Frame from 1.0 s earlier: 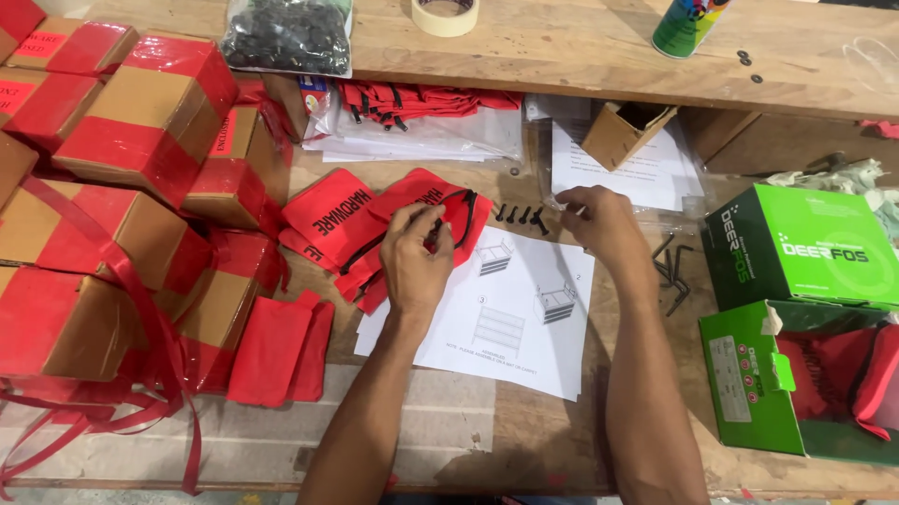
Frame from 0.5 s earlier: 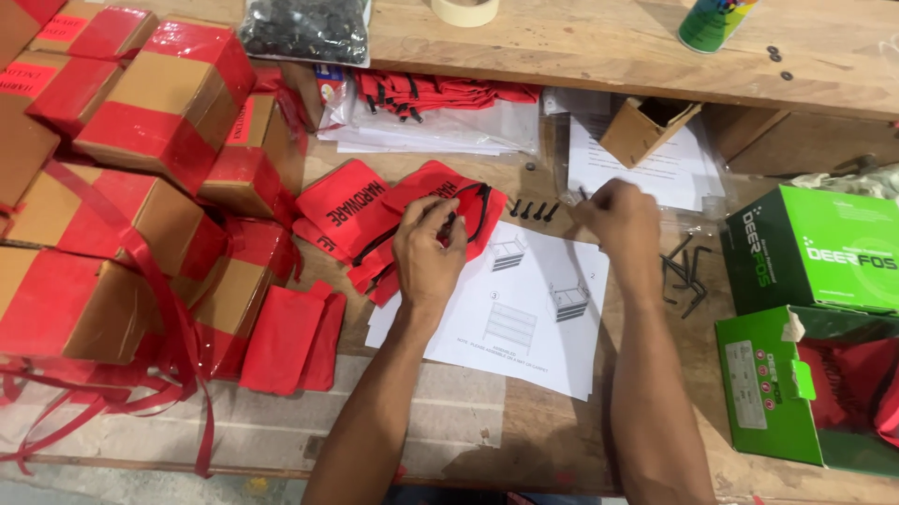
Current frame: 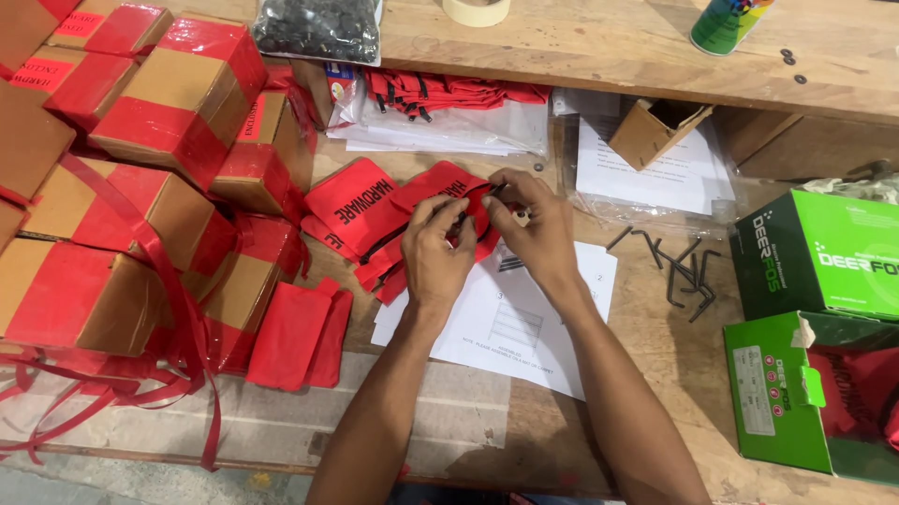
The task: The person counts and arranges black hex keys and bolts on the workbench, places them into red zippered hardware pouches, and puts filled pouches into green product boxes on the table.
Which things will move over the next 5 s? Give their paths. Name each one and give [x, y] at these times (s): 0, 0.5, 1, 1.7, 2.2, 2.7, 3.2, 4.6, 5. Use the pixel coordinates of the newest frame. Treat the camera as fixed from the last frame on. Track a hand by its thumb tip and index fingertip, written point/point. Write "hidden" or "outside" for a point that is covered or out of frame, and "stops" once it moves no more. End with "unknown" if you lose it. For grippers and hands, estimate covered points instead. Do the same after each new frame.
black bolt: [562, 215] [562, 215] [573, 200] hidden hidden hidden hidden hidden hidden
black bolt: [550, 214] [550, 214] [550, 214] [550, 214] [570, 202] hidden hidden hidden hidden
black bolt: [526, 210] [526, 210] [526, 210] [526, 210] [526, 210] [526, 210] [526, 210] [524, 214] [503, 219]
right hand: [491, 205]/[492, 178] [579, 197]/[573, 178] [579, 196]/[578, 185] [559, 201]/[558, 183] [575, 198]/[574, 187] [515, 203]/[510, 177] [551, 202]/[554, 188] [525, 210]/[528, 196] [506, 216]/[509, 209]

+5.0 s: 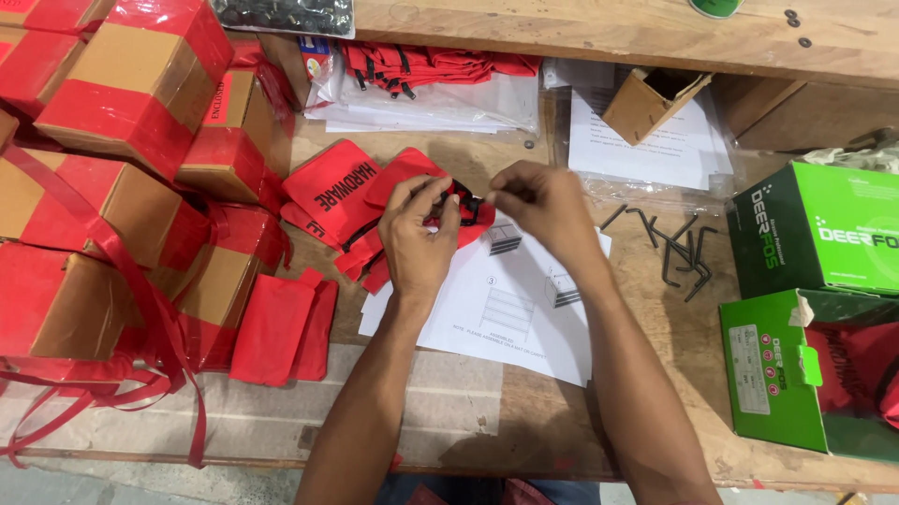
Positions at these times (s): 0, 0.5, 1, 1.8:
red zippered hardware pouch: [451, 198] [450, 197] [446, 200] [497, 193]
left hand: [453, 200]/[447, 176] [450, 197]/[445, 175] [450, 192]/[442, 172] [491, 222]/[466, 160]
right hand: [493, 193]/[496, 185] [489, 198]/[471, 177] [509, 227]/[477, 198] [516, 153]/[529, 150]

